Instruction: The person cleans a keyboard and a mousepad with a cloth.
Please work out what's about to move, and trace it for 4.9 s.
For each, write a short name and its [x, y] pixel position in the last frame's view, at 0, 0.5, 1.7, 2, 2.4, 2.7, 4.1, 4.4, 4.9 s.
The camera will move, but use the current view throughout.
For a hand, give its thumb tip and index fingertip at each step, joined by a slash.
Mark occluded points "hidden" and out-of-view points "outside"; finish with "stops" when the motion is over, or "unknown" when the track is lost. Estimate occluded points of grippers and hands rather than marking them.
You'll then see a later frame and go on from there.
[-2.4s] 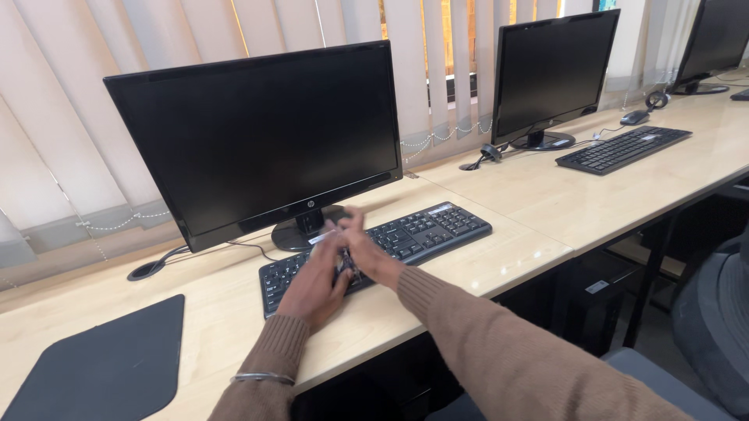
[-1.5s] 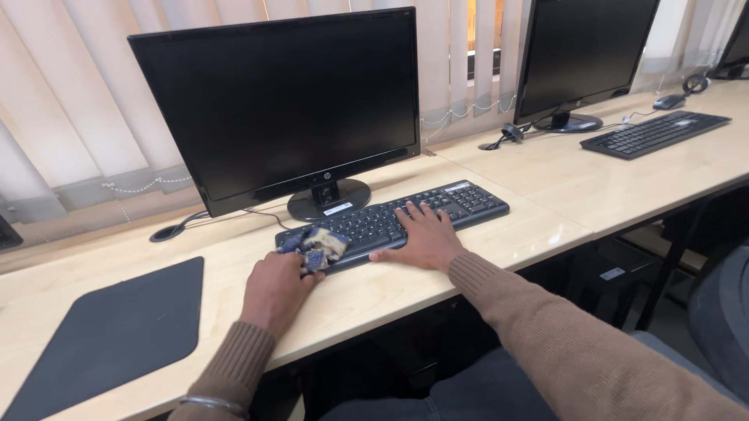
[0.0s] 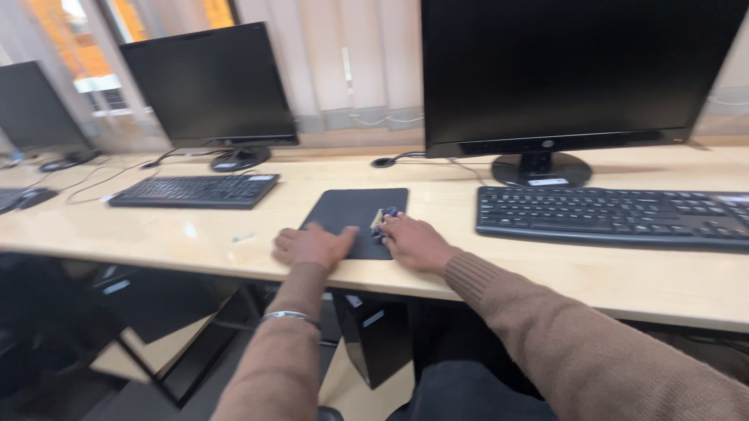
blue and beige patterned cloth: [384, 225] [405, 208] [399, 225] [397, 222] [393, 234] [383, 222] [366, 224] [382, 230] [404, 214]
dark mousepad: [355, 220] [364, 223] [391, 216] stops
left hand: [352, 230]/[309, 232] [335, 192]/[332, 200] [417, 245]/[424, 229] [399, 233]/[402, 224] [381, 240]/[371, 238] [404, 243]/[400, 232] [413, 253]/[384, 223] [437, 273]/[409, 233] [420, 258]/[423, 226]
right hand: [385, 242]/[385, 230] [418, 212]/[410, 210] [431, 233]/[430, 199] [437, 229]/[429, 207] [428, 235]/[421, 230] [422, 241]/[410, 218] [433, 239]/[418, 205] [433, 231]/[419, 202] [438, 230]/[434, 201]

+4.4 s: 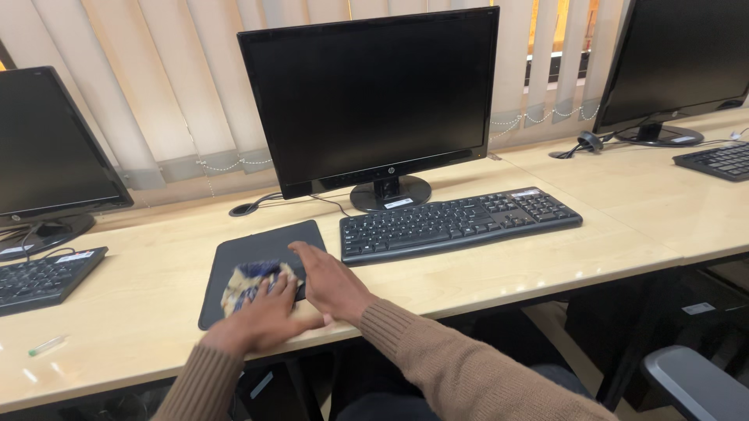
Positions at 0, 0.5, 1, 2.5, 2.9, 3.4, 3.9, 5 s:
blue and beige patterned cloth: [258, 285] [280, 260] [294, 237] [228, 274] [232, 252] [246, 285] hidden [286, 243]
left hand: [330, 316]/[290, 279] [308, 305]/[304, 267] [303, 262]/[310, 249] [205, 243]/[201, 246] [230, 246]/[207, 244] [221, 250]/[201, 244] [228, 250]/[202, 241] [267, 266]/[234, 244]
right hand: [316, 272]/[295, 244] [321, 270]/[311, 240] [314, 273]/[305, 228] [236, 297]/[223, 290] [244, 270]/[241, 266] [250, 311]/[234, 311] [252, 259]/[227, 252] [307, 253]/[286, 246]

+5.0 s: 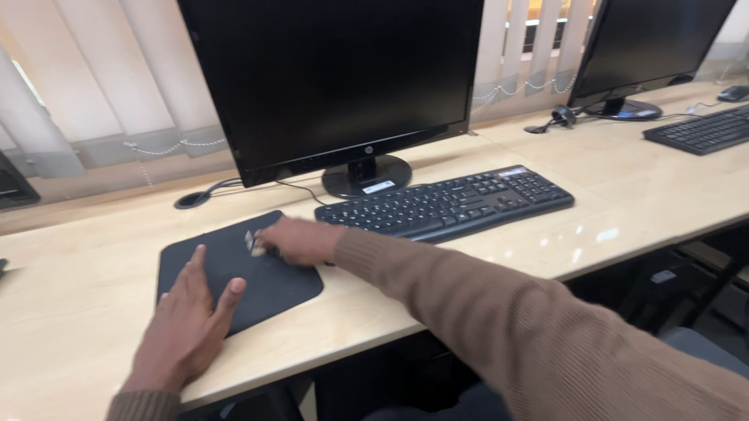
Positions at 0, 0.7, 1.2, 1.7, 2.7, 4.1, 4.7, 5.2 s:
blue and beige patterned cloth: [258, 242] [257, 239] [301, 266] [276, 217] [310, 269] [409, 219] [366, 217] [340, 258]
left hand: [239, 276]/[191, 250] [253, 284]/[202, 249] [302, 287]/[301, 279] [301, 229]/[285, 212] [321, 304]/[316, 266] [324, 263]/[303, 246] [310, 235]/[295, 232] [299, 242]/[300, 238]
right hand: [285, 252]/[257, 245] [276, 249]/[247, 225] [323, 269]/[316, 241] [306, 305]/[314, 283] [346, 261]/[334, 220] [428, 229]/[410, 222] [383, 238]/[370, 221] [341, 281]/[332, 277]

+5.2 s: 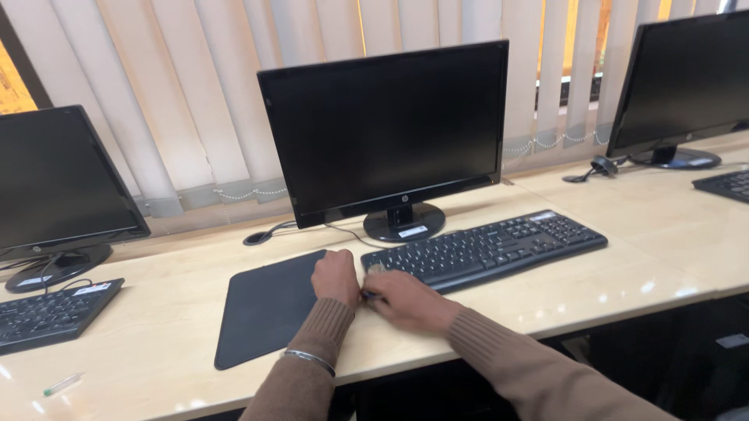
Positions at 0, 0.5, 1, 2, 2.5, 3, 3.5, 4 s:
blue and beige patterned cloth: [373, 281] [525, 247] [508, 227] [433, 262] [414, 275] [432, 250] [475, 232] [461, 262]
black keyboard: [485, 251] [477, 259] [481, 228] [449, 216] [445, 207] [447, 213] [448, 206] [446, 218]
left hand: [343, 268]/[343, 265] [419, 300]/[394, 250] [399, 272]/[390, 221] [359, 204]/[362, 212] [356, 205]/[356, 225] [361, 209]/[358, 223] [357, 210]/[353, 224] [355, 228]/[335, 233]
right hand: [373, 299]/[366, 297] [537, 257]/[529, 243] [511, 250]/[502, 227] [415, 292]/[423, 264] [397, 305]/[399, 277] [437, 291]/[432, 263] [452, 249]/[456, 253] [424, 294]/[428, 268]

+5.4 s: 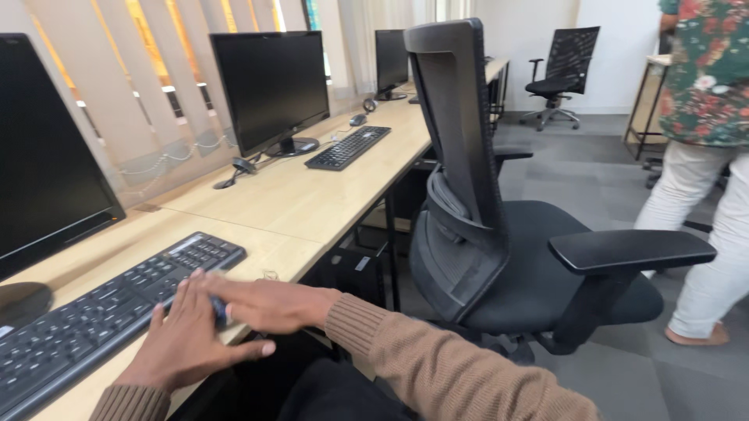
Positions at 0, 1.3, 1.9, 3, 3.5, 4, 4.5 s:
blue and beige patterned cloth: [225, 304] [18, 356] [232, 243] [156, 287] [133, 297] [114, 326] [87, 339]
left hand: [265, 345]/[206, 276] [204, 346]/[159, 309] [229, 356]/[149, 327] [85, 392]/outside [78, 404]/outside [102, 393]/[9, 331] [34, 392]/[60, 363]
right hand: [232, 309]/[206, 282] outside [206, 279]/[216, 276] [129, 315]/[129, 301] [112, 331]/[113, 312] [98, 352]/[98, 347] [120, 335]/[108, 304]

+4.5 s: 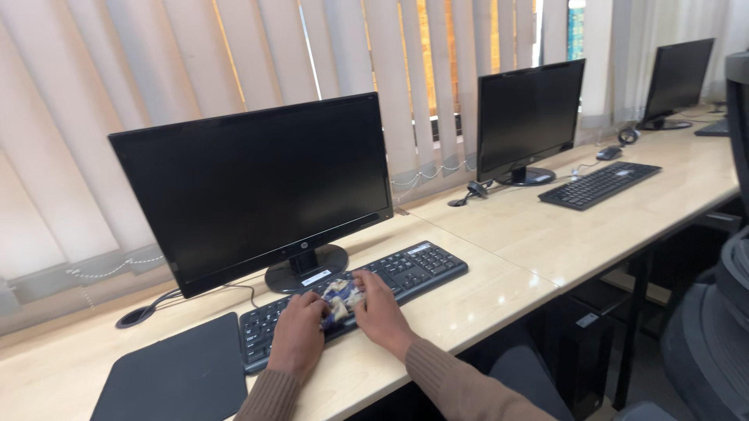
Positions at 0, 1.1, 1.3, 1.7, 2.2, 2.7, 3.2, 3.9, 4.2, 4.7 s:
blue and beige patterned cloth: [342, 297] [464, 336] [532, 340] [660, 354] outside [730, 193] [685, 214] outside outside [704, 158]
black mesh-back office chair: [716, 327] [716, 327] [716, 327] [716, 327] [716, 327] [716, 327] [742, 183] outside outside outside
left hand: [313, 322]/[326, 308] [471, 346]/[464, 334] [550, 363]/[531, 334] [686, 376]/[655, 334] outside/[692, 238] outside/[693, 170] [679, 165]/[672, 184] outside/[735, 140] outside/[735, 139] [735, 141]/[726, 151]
right hand: [360, 301]/[355, 276] [494, 327]/[489, 300] [575, 345]/[571, 312] [727, 386]/[735, 351] outside [743, 217]/outside [737, 253]/[713, 257] outside outside outside

